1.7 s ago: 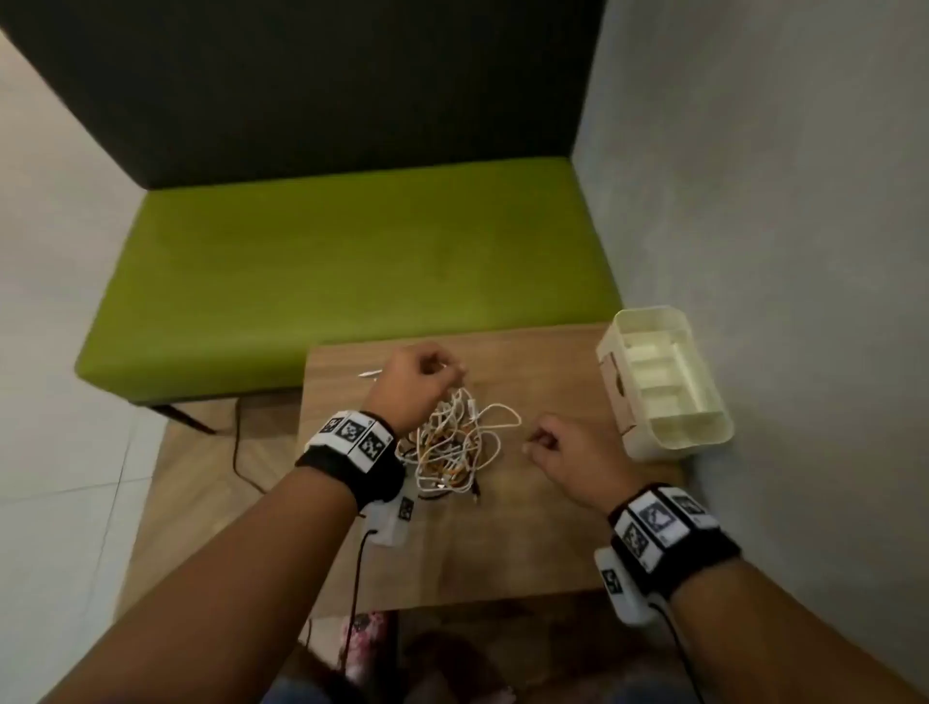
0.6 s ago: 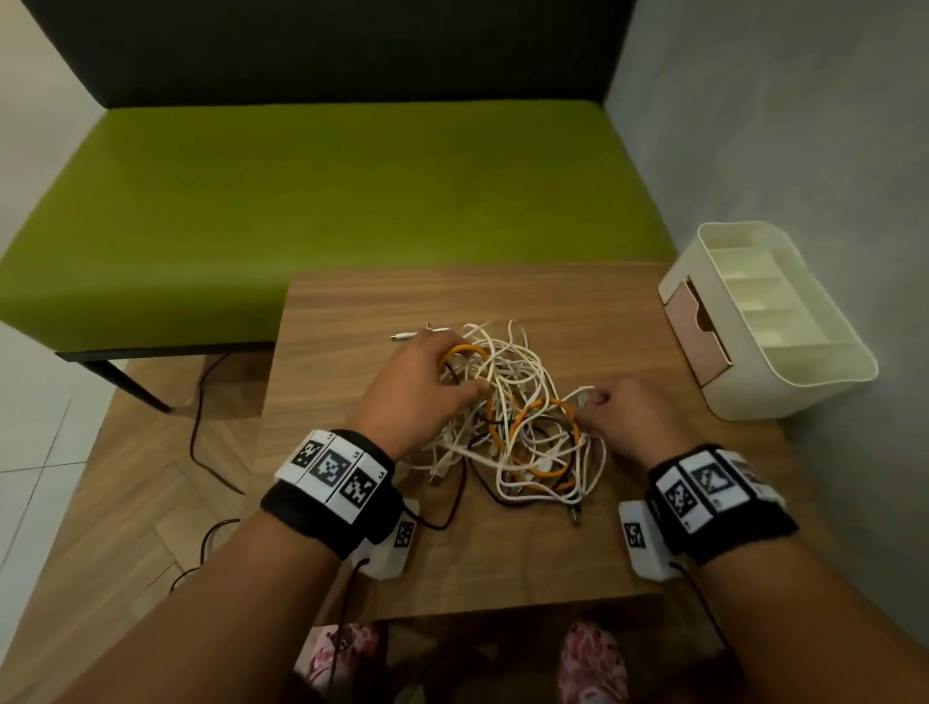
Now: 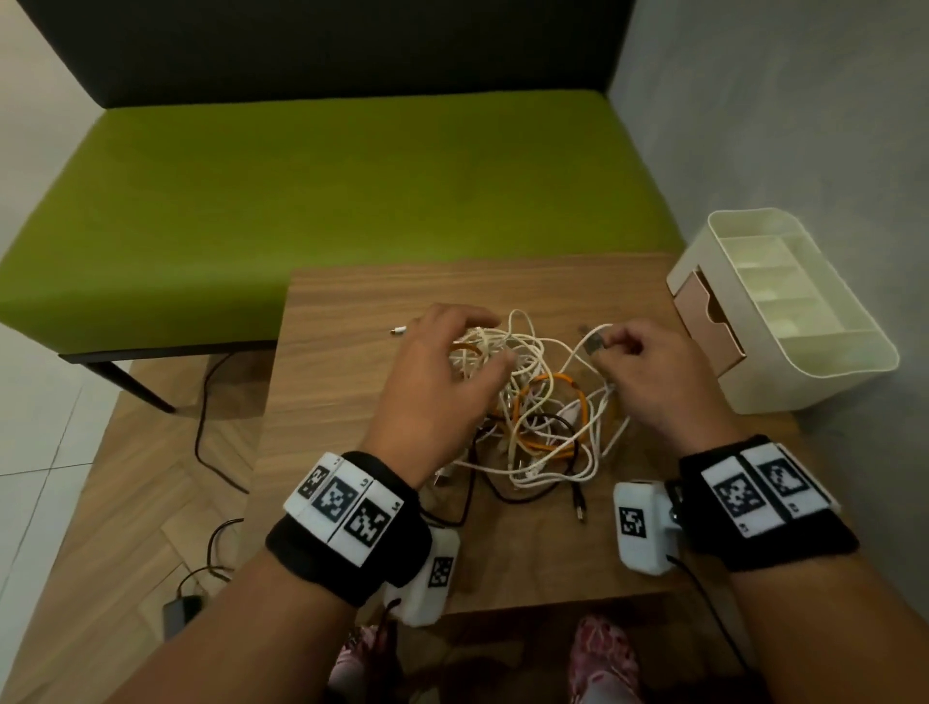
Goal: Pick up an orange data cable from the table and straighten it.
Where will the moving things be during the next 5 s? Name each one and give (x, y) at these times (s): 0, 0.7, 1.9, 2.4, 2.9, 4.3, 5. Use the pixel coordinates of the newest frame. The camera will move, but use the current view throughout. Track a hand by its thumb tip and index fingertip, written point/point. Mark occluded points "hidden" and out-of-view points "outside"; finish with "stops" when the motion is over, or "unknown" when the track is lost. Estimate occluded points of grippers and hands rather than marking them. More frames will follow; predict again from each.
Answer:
orange data cable: (549, 392) (534, 436) (511, 390) (530, 343) (549, 276) (511, 287) (529, 318)
tangle of white cables: (534, 399) (526, 423) (497, 392) stops
left hand: (511, 347)/(502, 319) (532, 309)/(531, 310) (467, 253)/(490, 275) (484, 275)/(498, 299) (511, 234)/(520, 274) (446, 269)/(458, 301) (519, 291)/(509, 326)
right hand: (595, 350)/(599, 347) (533, 344)/(558, 339) (507, 349)/(517, 303) (550, 339)/(556, 336) (546, 327)/(542, 359) (548, 303)/(535, 313) (511, 336)/(523, 352)

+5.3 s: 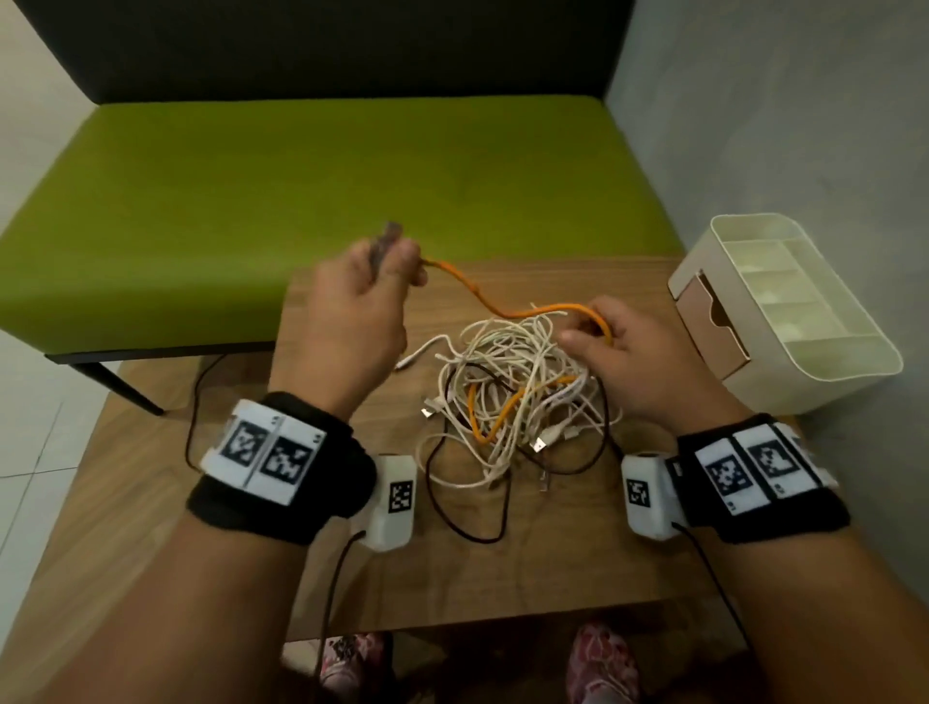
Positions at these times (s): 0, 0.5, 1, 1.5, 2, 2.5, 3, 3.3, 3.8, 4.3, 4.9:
orange data cable: (508, 314) (535, 314) (515, 273) (526, 300) (491, 291) (526, 326) (472, 291) (485, 270) (502, 321) (470, 254) (518, 310)
left hand: (402, 235)/(418, 276) (510, 294)/(519, 263) (433, 279)/(443, 311) (502, 308)/(500, 339) (429, 308)/(441, 318) (499, 316)/(512, 349) (404, 249)/(418, 298) (406, 290)/(431, 318) (480, 323)/(466, 357) (382, 267)/(398, 300) (489, 304)/(502, 328)
right hand: (561, 331)/(567, 342) (535, 324)/(526, 337) (550, 320)/(546, 340) (533, 314)/(519, 299) (531, 330)/(524, 317) (520, 335)/(509, 316) (530, 351)/(541, 353) (541, 327)/(530, 310) (517, 342)/(512, 330) (537, 329)/(532, 318) (538, 313)/(516, 295)

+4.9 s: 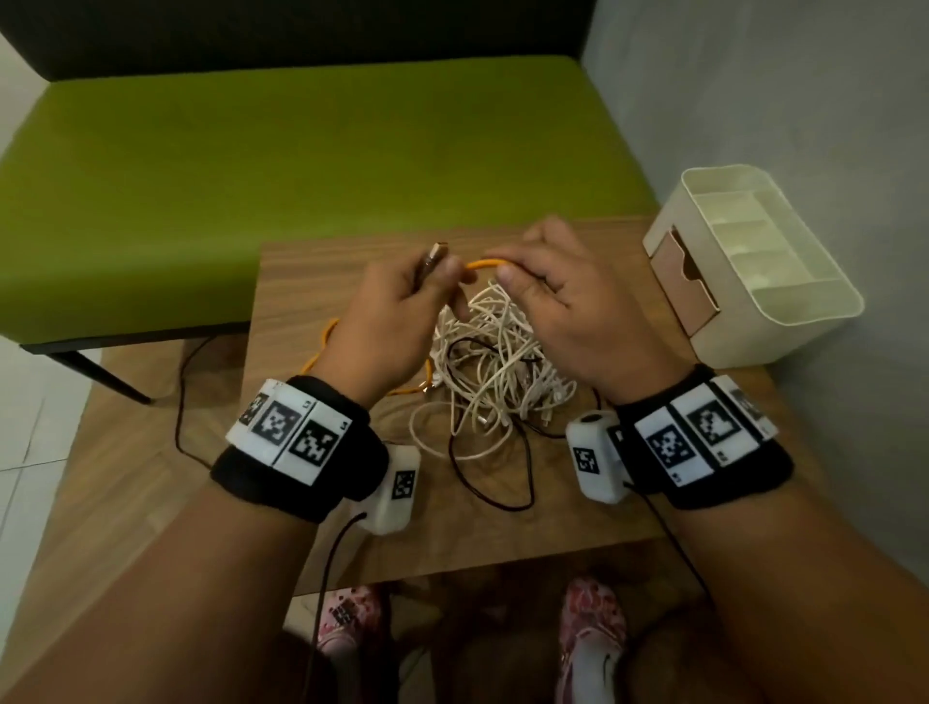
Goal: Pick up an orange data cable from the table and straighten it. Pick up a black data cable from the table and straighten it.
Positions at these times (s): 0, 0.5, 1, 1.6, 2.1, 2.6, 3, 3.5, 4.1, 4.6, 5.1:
orange data cable: (482, 264) (579, 406) (572, 569) (454, 483) (491, 537) (473, 566) (463, 474) (435, 487) (465, 495) (469, 469) (489, 449)
black data cable: (528, 457) (528, 457) (528, 457) (528, 457) (528, 457) (528, 457) (528, 457) (528, 457) (528, 457) (570, 454) (599, 466)
left hand: (453, 259)/(468, 283) (737, 148)/(790, 123) (665, 304)/(704, 286) (464, 230)/(520, 230) (465, 136)/(557, 153) (543, 320)/(586, 336) (484, 267)/(536, 288) (423, 319)/(452, 320) (497, 321)/(523, 340) (512, 316)/(539, 330) (548, 292)/(566, 290)
right hand: (501, 266)/(480, 250) (761, 362)/(750, 327) (666, 611)/(685, 606) (483, 501)/(472, 482) (605, 542)/(601, 523) (627, 642)/(617, 545) (475, 509)/(465, 508) (575, 385)/(585, 375) (607, 399)/(629, 398) (642, 341)/(642, 347) (622, 322)/(624, 315)

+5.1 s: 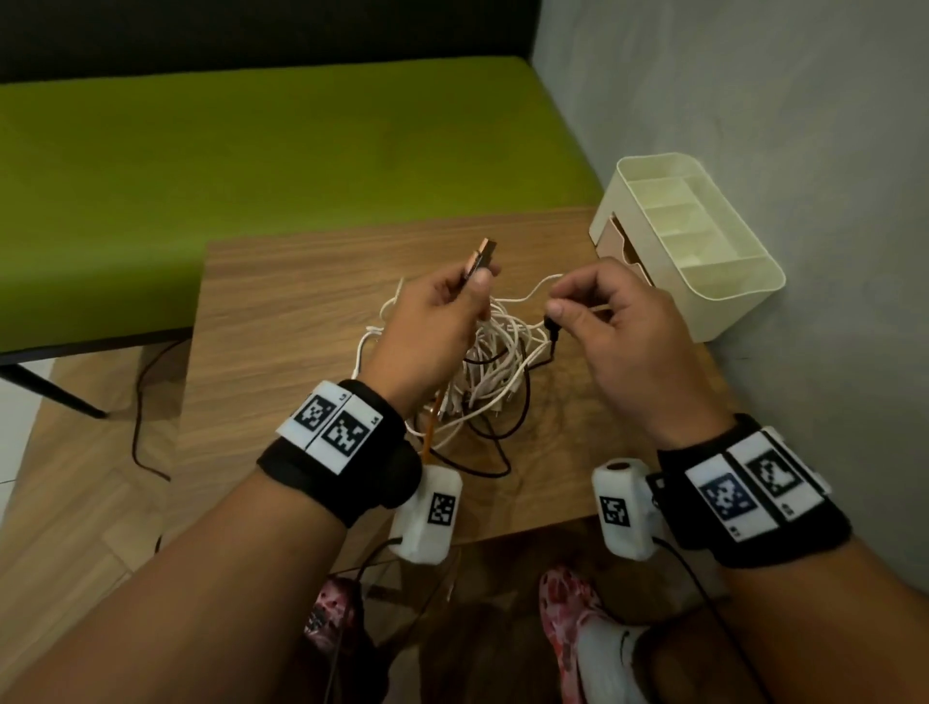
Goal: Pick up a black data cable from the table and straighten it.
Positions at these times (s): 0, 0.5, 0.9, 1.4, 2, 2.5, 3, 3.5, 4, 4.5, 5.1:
orange data cable: (430, 431) (430, 414) (431, 399) (432, 379) (427, 366) (403, 428) (397, 430) (425, 443) (396, 432) (417, 429) (411, 435)
black data cable: (511, 430) (513, 406) (489, 407) (461, 404) (444, 315) (488, 304) (457, 236) (514, 293) (440, 259) (484, 282) (449, 355)
left hand: (481, 273)/(500, 271) (527, 298)/(554, 308) (502, 285)/(523, 300) (413, 231)/(440, 247) (365, 167)/(393, 190) (497, 304)/(479, 309) (421, 273)/(420, 290) (489, 292)/(493, 319) (411, 250)/(424, 285) (482, 267)/(473, 316) (449, 267)/(474, 271)
right hand: (550, 298)/(550, 291) (545, 269)/(557, 258) (517, 258)/(541, 252) (474, 348)/(479, 343) (460, 382)/(465, 380) (496, 304)/(518, 280) (526, 273)/(525, 285) (493, 305)/(489, 315) (506, 286)/(499, 301) (492, 309)/(492, 326) (510, 300)/(503, 308)

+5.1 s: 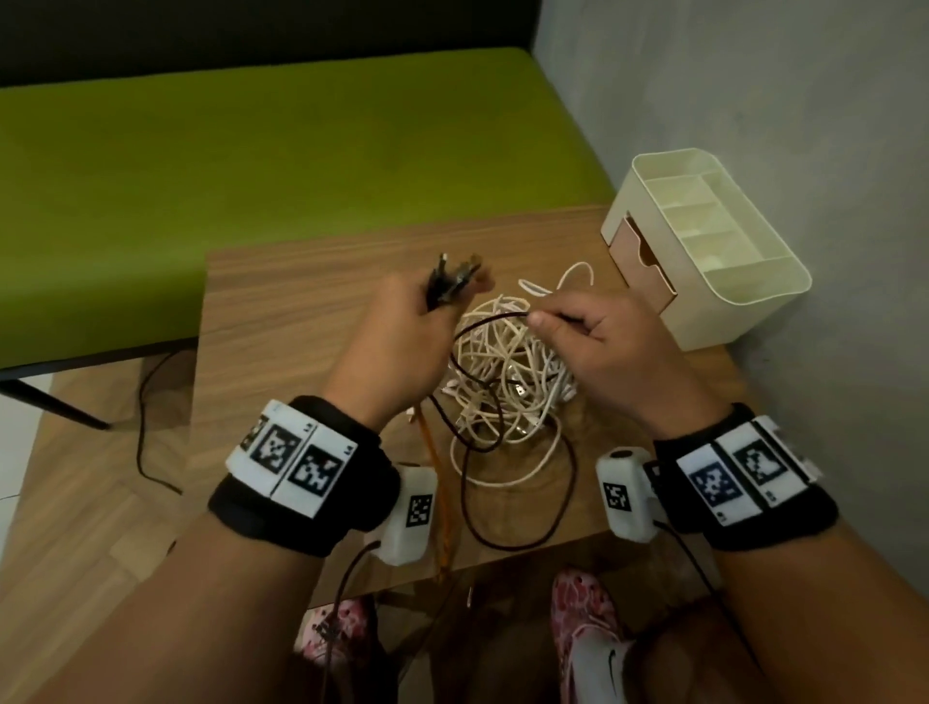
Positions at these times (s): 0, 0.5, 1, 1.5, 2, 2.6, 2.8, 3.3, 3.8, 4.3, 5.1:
orange data cable: (433, 457) (416, 447) (433, 480) (391, 482) (413, 436) (422, 481) (427, 468) (414, 482) (422, 462) (423, 462) (415, 473)
black data cable: (486, 392) (484, 256) (496, 486) (475, 314) (479, 296) (493, 453) (504, 290) (467, 316) (480, 276) (486, 283) (500, 287)
left hand: (467, 281)/(492, 283) (386, 221)/(393, 265) (481, 324)/(494, 347) (401, 292)/(409, 327) (432, 255)/(447, 286) (464, 328)/(485, 342) (471, 297)/(482, 326) (424, 286)/(451, 232) (430, 254)/(455, 289) (442, 280)/(463, 301) (456, 283)/(474, 310)
right hand: (532, 313)/(523, 320) (525, 314)/(528, 332) (510, 314)/(501, 335) (540, 284)/(531, 305) (514, 311)/(508, 341) (507, 309)/(506, 332) (511, 302)/(509, 327) (504, 318)/(488, 309) (509, 308)/(506, 323) (499, 312)/(489, 320) (493, 316)/(488, 323)

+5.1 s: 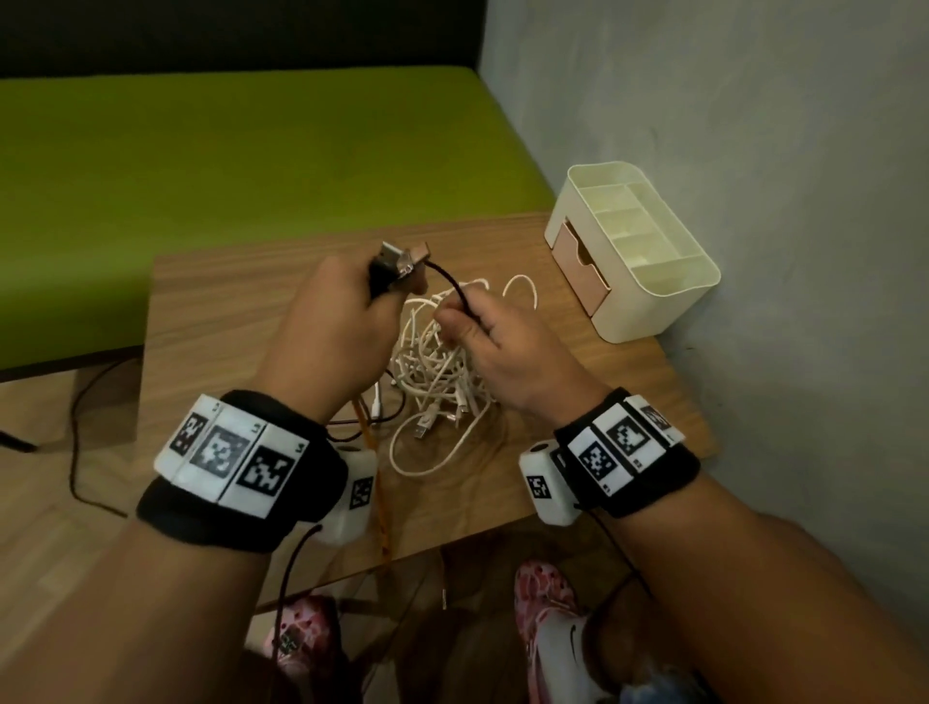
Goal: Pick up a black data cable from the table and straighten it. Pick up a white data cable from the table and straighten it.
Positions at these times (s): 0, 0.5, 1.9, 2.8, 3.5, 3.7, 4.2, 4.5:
orange data cable: (373, 453) (351, 436) outside (387, 504) (380, 486) (384, 490) (383, 492) (378, 484)
black data cable: (449, 279) (426, 254) (561, 697) (393, 503) (389, 485) (393, 493) (392, 498) (386, 490)
tangle of white cables: (436, 370) (436, 370) (436, 370) (477, 358) (457, 386) (462, 388) (498, 353) (505, 352)
left hand: (408, 275)/(425, 299) (358, 223)/(383, 268) (652, 205)/(566, 396) (354, 313)/(383, 363) (359, 294)/(383, 339) (362, 297)/(385, 341) (357, 294)/(383, 333) (350, 299)/(379, 337)
right hand: (443, 306)/(440, 314) (473, 305)/(466, 310) outside (430, 437)/(411, 431) (436, 341)/(504, 384) (463, 335)/(510, 342) (435, 417)/(423, 416) (433, 438)/(411, 418)

